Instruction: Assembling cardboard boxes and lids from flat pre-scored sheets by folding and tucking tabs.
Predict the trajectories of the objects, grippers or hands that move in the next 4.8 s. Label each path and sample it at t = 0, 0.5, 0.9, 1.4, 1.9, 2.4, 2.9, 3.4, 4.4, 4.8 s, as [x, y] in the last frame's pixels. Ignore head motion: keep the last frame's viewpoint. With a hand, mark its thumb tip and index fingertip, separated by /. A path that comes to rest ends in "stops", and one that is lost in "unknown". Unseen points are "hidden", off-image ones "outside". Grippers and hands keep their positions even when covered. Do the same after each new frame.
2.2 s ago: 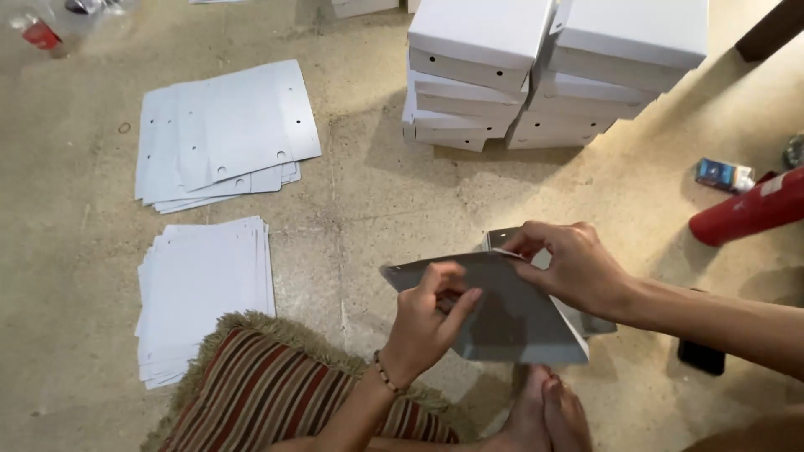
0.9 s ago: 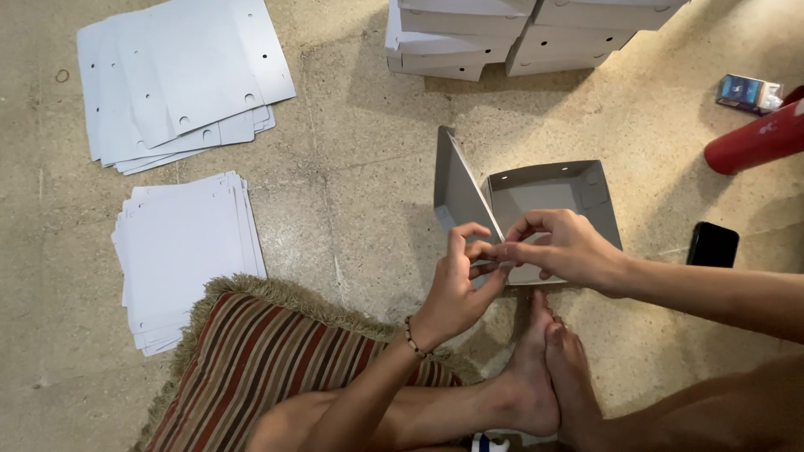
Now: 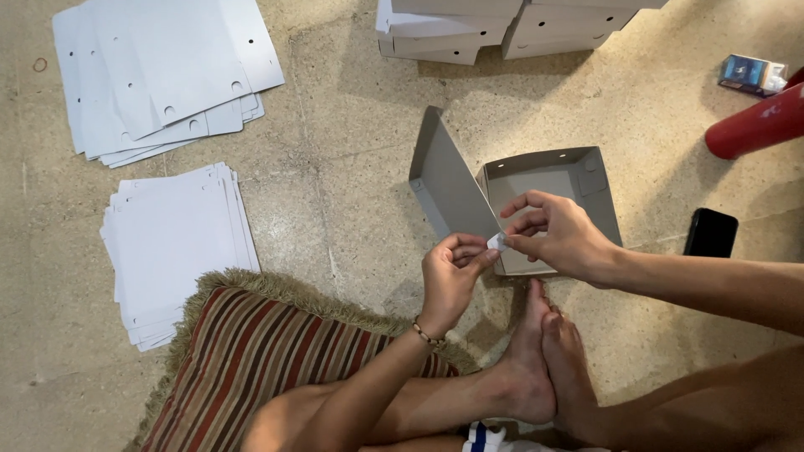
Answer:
shallow cardboard box lid, white outside and grey inside: [450, 188] [438, 206] [435, 209] [433, 203] [433, 197] [465, 194] [481, 194] [479, 201] [474, 277] [464, 272]
left hand: [497, 250]/[487, 245] [505, 256]/[492, 241] [505, 257]/[491, 244] [501, 255]/[486, 244] [501, 254]/[489, 244] [513, 262]/[506, 247] [522, 275]/[517, 265] [526, 279]/[521, 274] [451, 251]/[446, 231] [439, 246]/[437, 230]
right hand: [513, 245]/[503, 220] [512, 248]/[496, 229] [511, 252]/[494, 237] [507, 253]/[501, 246] [526, 261]/[497, 246] [520, 241]/[516, 236] [508, 171]/[516, 120] [506, 170]/[498, 148] [469, 261]/[462, 249] [459, 254]/[460, 248]

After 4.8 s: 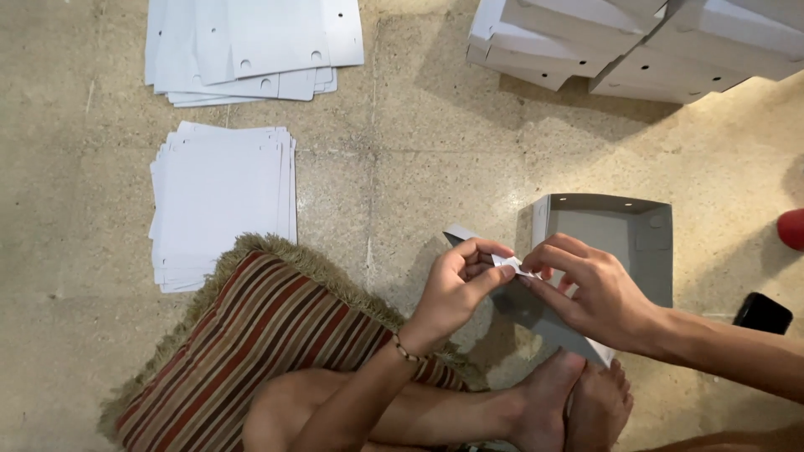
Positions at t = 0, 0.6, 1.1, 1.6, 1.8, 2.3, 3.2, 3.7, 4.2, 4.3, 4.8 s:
shallow cardboard box lid, white outside and grey inside: [530, 301] [533, 307] [653, 404] outside outside [506, 297] [479, 293] [524, 316] [759, 410] [727, 371] [546, 308]
left hand: [514, 269]/[511, 252] [510, 270]/[512, 250] [640, 372]/[628, 340] unknown
right hand: [527, 281]/[529, 276] [540, 281]/[537, 276] [661, 368]/[655, 359] outside outside [572, 315]/[573, 310] [560, 316]/[559, 319] [591, 318]/[586, 317] [788, 355]/[785, 337] [747, 324]/[737, 309] [548, 283]/[542, 282]

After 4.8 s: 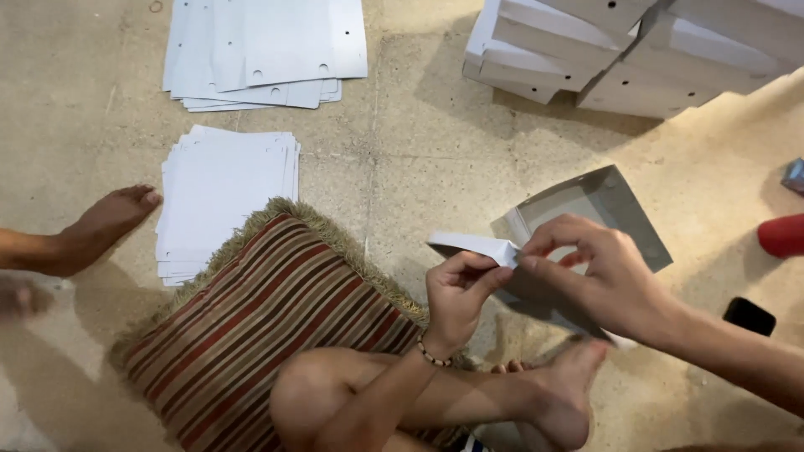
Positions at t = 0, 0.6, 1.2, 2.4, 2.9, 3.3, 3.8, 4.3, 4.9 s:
shallow cardboard box lid, white outside and grey inside: [528, 286] [488, 267] [469, 243] [567, 211] [493, 174] [495, 180] [488, 193] [486, 206] [520, 197]
left hand: [510, 273]/[499, 269] [516, 268]/[505, 264] [530, 266]/[518, 235] [464, 281]/[456, 242] [429, 259]/[418, 237] [421, 254]/[412, 236] [432, 267]/[423, 241] [444, 284]/[433, 289] [473, 284]/[462, 276]
right hand: [528, 260]/[523, 261] [529, 261]/[522, 260] [530, 279]/[520, 234] [674, 188]/[690, 122] [563, 248]/[570, 188] [562, 262]/[574, 265] [583, 248]/[591, 269] [581, 239]/[585, 252] [629, 242]/[618, 210]

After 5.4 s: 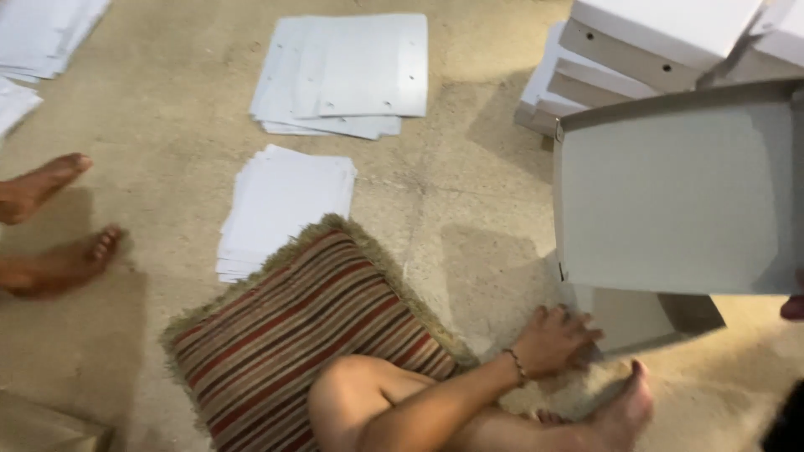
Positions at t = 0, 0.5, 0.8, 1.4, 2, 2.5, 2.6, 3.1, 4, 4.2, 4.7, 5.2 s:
shallow cardboard box lid, white outside and grey inside: [637, 222] [710, 207] [569, 240] [510, 254] [512, 258] [536, 313] [537, 312] [536, 308] [535, 320] [535, 319] [535, 318] [551, 278]
deep cardboard box base with holes, grey inside: [634, 314] [538, 253] [521, 236] [514, 242] hidden hidden hidden hidden hidden hidden hidden hidden
left hand: [585, 353]/[597, 326] [462, 313]/[474, 296] [468, 272]/[470, 252] [466, 282]/[443, 264] [476, 290]/[452, 259] [485, 272]/[457, 258] [494, 254]/[470, 229] [504, 245]/[491, 236] [503, 250]/[489, 251] [502, 248]/[489, 251] [508, 249]/[490, 259] [494, 224]/[495, 219]

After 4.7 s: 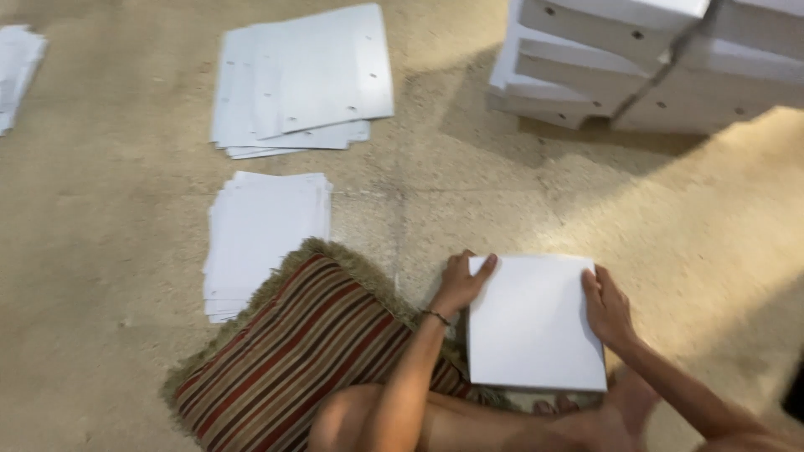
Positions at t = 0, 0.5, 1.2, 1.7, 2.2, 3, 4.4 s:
shallow cardboard box lid, white outside and grey inside: [535, 321] [544, 284] [566, 325] [564, 353] [564, 357] [564, 360] [577, 230]
deep cardboard box base with holes, grey inside: hidden hidden [597, 301] [606, 340] [608, 343] [603, 346] [576, 291]
left hand: [496, 256]/[480, 265] [476, 235]/[477, 227] [571, 288]/[548, 244] [560, 289]/[544, 266] [557, 284]/[544, 267] [542, 276]/[544, 265] [516, 265]/[504, 253]
right hand: [588, 271]/[585, 272] [585, 305]/[619, 234] [574, 340]/[595, 260] [583, 310]/[584, 261] [580, 318]/[580, 265] [565, 378]/[595, 282] [636, 272]/[630, 262]

